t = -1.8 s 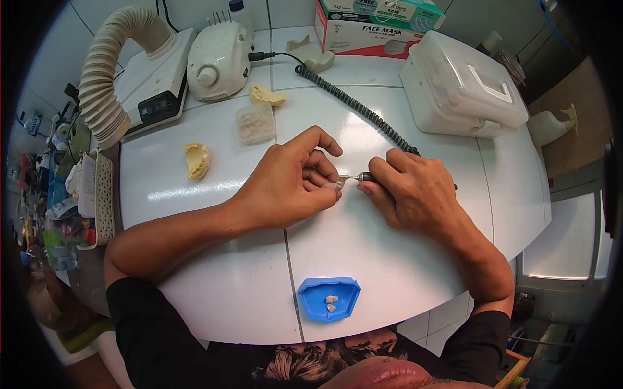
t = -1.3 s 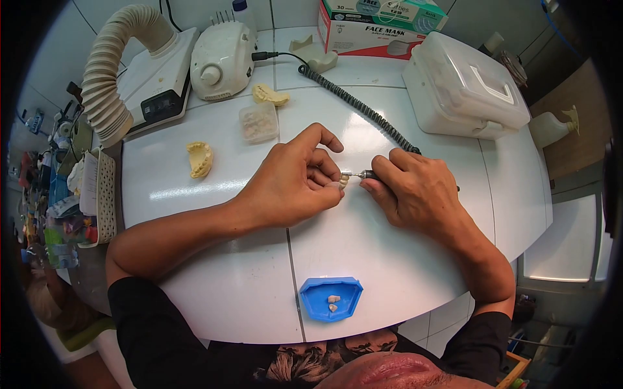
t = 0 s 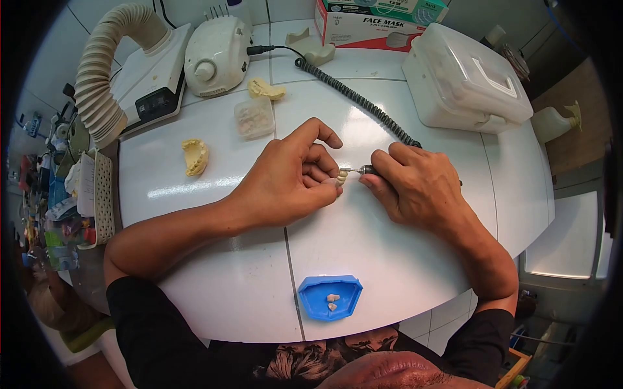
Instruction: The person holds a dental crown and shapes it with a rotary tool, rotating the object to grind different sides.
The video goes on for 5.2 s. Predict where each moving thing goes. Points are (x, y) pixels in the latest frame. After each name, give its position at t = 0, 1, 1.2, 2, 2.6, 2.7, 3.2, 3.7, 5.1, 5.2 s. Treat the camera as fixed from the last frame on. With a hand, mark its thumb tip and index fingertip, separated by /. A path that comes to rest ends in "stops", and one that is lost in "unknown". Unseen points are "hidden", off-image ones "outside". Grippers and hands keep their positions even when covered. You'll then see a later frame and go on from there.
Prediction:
left hand: (335, 189)/(335, 152) (334, 183)/(334, 147) (332, 181)/(334, 147) (334, 182)/(335, 146) (334, 183)/(335, 148) (336, 184)/(336, 147) (340, 187)/(336, 147) (339, 186)/(336, 147) (334, 181)/(343, 164) (335, 181)/(342, 163)

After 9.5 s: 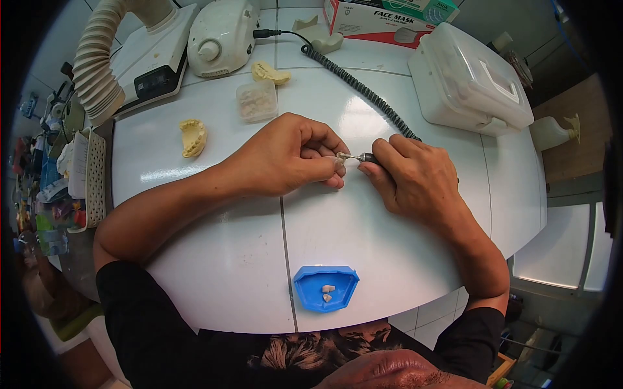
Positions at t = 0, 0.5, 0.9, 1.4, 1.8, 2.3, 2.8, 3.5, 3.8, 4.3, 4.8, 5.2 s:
small ivory dental crown: (340, 159) (339, 159) (340, 159) (341, 159) (340, 159) (341, 159) (340, 164) (340, 171) (339, 171) (341, 170) (340, 175) (339, 176)
rotary handpiece with coiled cord: (388, 162) (389, 164) (390, 162) (390, 163) (389, 163) (393, 162) (396, 167) (391, 175) (390, 174) (395, 171) (392, 177) (390, 177)
left hand: (339, 167)/(342, 161) (337, 167)/(341, 160) (335, 168)/(341, 161) (336, 169)/(341, 162) (336, 170)/(340, 161) (337, 173)/(341, 160) (341, 176)/(337, 166) (339, 179)/(332, 172) (337, 182)/(330, 172) (343, 183)/(341, 167) (340, 188)/(333, 175) (339, 188)/(334, 175)
right hand: (363, 168)/(384, 163) (363, 170)/(384, 164) (363, 168)/(384, 163) (363, 168)/(386, 163) (363, 169)/(385, 163) (366, 168)/(388, 162) (367, 173)/(390, 166) (361, 182)/(385, 175) (361, 181)/(384, 175) (367, 178)/(390, 173) (364, 185)/(387, 178) (365, 187)/(387, 178)

